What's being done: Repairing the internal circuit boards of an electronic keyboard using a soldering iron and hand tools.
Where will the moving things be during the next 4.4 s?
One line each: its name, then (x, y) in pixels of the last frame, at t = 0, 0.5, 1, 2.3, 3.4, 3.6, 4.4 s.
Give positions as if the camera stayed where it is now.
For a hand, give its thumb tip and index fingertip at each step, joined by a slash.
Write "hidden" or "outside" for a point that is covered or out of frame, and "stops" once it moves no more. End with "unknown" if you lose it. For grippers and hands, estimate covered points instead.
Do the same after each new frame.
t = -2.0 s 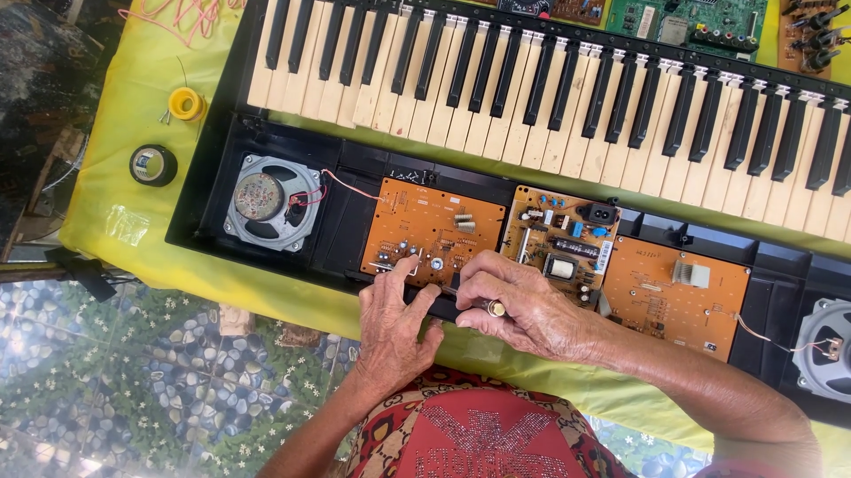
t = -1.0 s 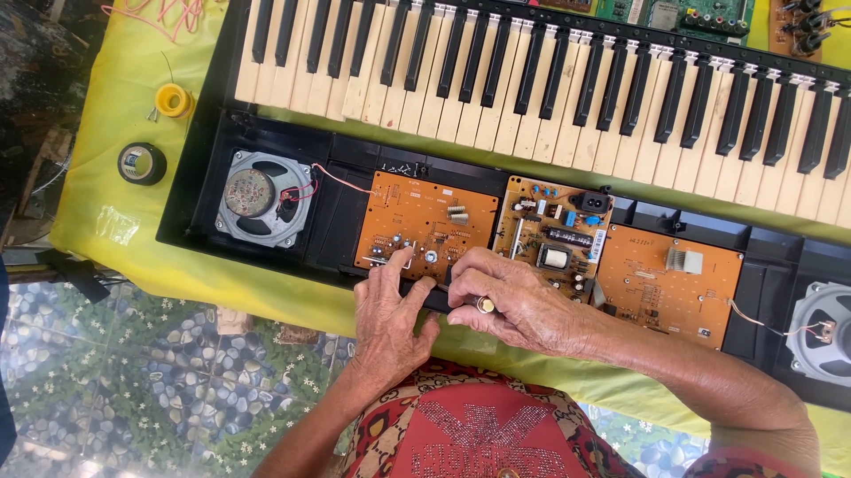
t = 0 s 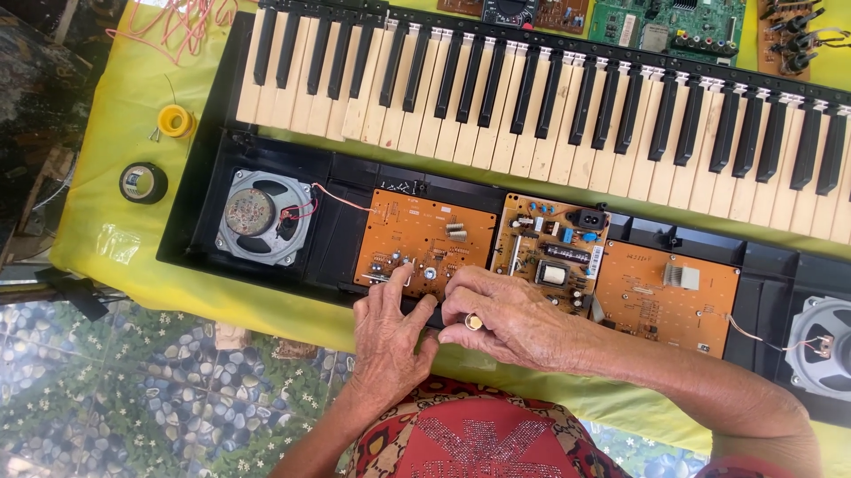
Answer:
clear-handled screwdriver with gold cap: (471, 320) (472, 310) stops
right hand: (441, 338)/(451, 319) (441, 328)/(449, 310) (445, 327)/(452, 307) (444, 326)/(451, 311) (447, 316)/(450, 306) (446, 319)/(454, 308) (446, 323)/(451, 309)

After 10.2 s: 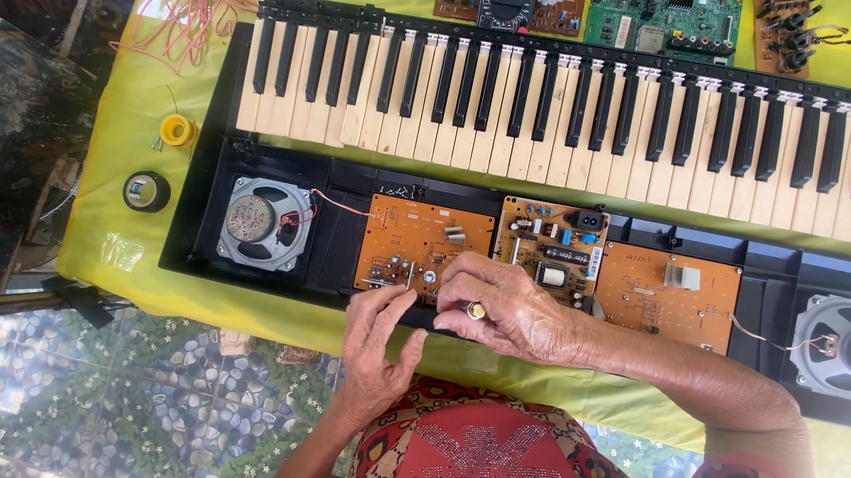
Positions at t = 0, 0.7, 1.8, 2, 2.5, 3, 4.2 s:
clear-handled screwdriver with gold cap: (472, 311) (349, 315) (322, 327) (311, 324) (344, 298) (321, 301) (300, 308)
left hand: (426, 333)/(413, 296) (363, 321)/(359, 306) (350, 343)/(365, 334) (343, 343)/(357, 327) (385, 326)/(395, 313) (395, 316)/(399, 304) (395, 331)/(386, 319)
right hand: (436, 324)/(442, 306) (421, 290)/(439, 297) (431, 284)/(440, 298) (429, 286)/(436, 298) (402, 316)/(393, 329) (396, 313)/(396, 323) (379, 333)/(381, 328)

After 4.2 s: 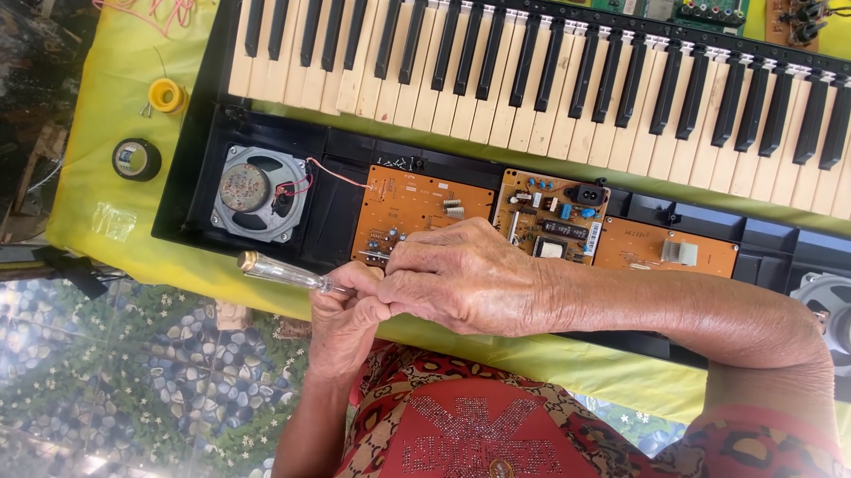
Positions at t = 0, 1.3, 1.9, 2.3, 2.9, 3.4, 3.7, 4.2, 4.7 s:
clear-handled screwdriver with gold cap: (300, 278) (345, 296) (320, 287) (322, 299) (301, 297) (304, 294) (307, 289) (334, 294) (339, 289)
left hand: (396, 302)/(387, 290) (391, 297)/(396, 283) (390, 289)/(397, 290) (394, 297)/(397, 296) (360, 285)/(373, 285) (358, 285)/(370, 286) (361, 284)/(373, 286) (379, 288)/(387, 289) (384, 286)/(392, 288)
right hand: (382, 300)/(384, 294) (417, 265)/(422, 271) (393, 295)/(385, 282) (396, 288)/(370, 273) (414, 258)/(431, 262) (427, 261)/(432, 266) (421, 264)/(439, 269) (419, 264)/(437, 266) (423, 269)/(438, 271)

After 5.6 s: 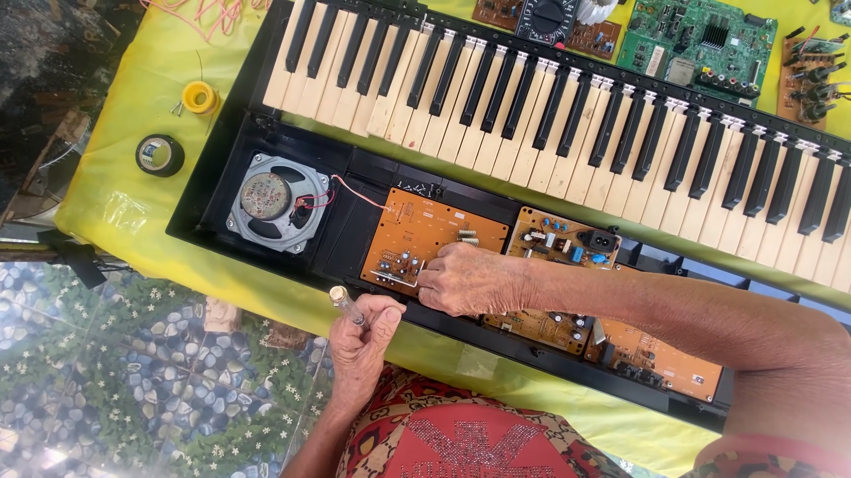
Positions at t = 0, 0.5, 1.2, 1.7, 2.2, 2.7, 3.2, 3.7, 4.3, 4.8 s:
clear-handled screwdriver with gold cap: (350, 308) (369, 307) (366, 290) (347, 287) (345, 301) (358, 305) (359, 303) (358, 310) (381, 295) (464, 337)
left hand: (394, 312)/(402, 314) (410, 315)/(416, 314) (419, 307)/(433, 294) (404, 303)/(420, 299) (388, 310)/(401, 308) (397, 315)/(408, 312) (396, 316)/(407, 313) (396, 321)/(406, 314) (436, 332)/(440, 322) (500, 382)/(497, 385)
right hand: (425, 293)/(445, 294) (456, 273)/(449, 287) (424, 298)/(413, 296) (407, 302)/(415, 293) (439, 301)/(444, 296) (430, 300)/(444, 298) (426, 297)/(436, 291) (420, 298)/(430, 293) (443, 326)/(453, 329) (515, 384)/(508, 369)

